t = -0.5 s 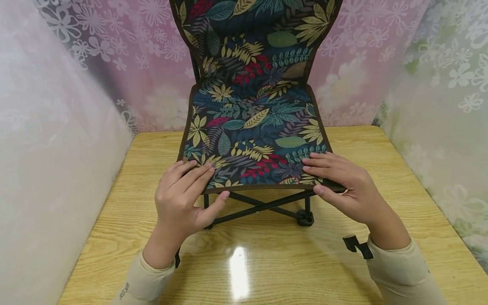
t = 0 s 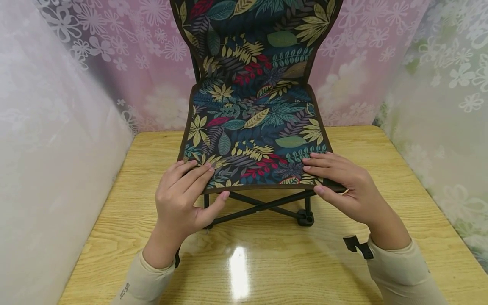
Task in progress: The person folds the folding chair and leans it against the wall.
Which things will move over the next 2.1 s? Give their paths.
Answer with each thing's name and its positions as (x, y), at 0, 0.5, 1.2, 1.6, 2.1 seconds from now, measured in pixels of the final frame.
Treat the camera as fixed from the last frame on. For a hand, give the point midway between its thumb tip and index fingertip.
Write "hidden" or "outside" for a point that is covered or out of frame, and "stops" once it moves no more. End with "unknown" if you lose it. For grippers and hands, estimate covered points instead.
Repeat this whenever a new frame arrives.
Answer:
left hand: (226, 178) (215, 182) stops

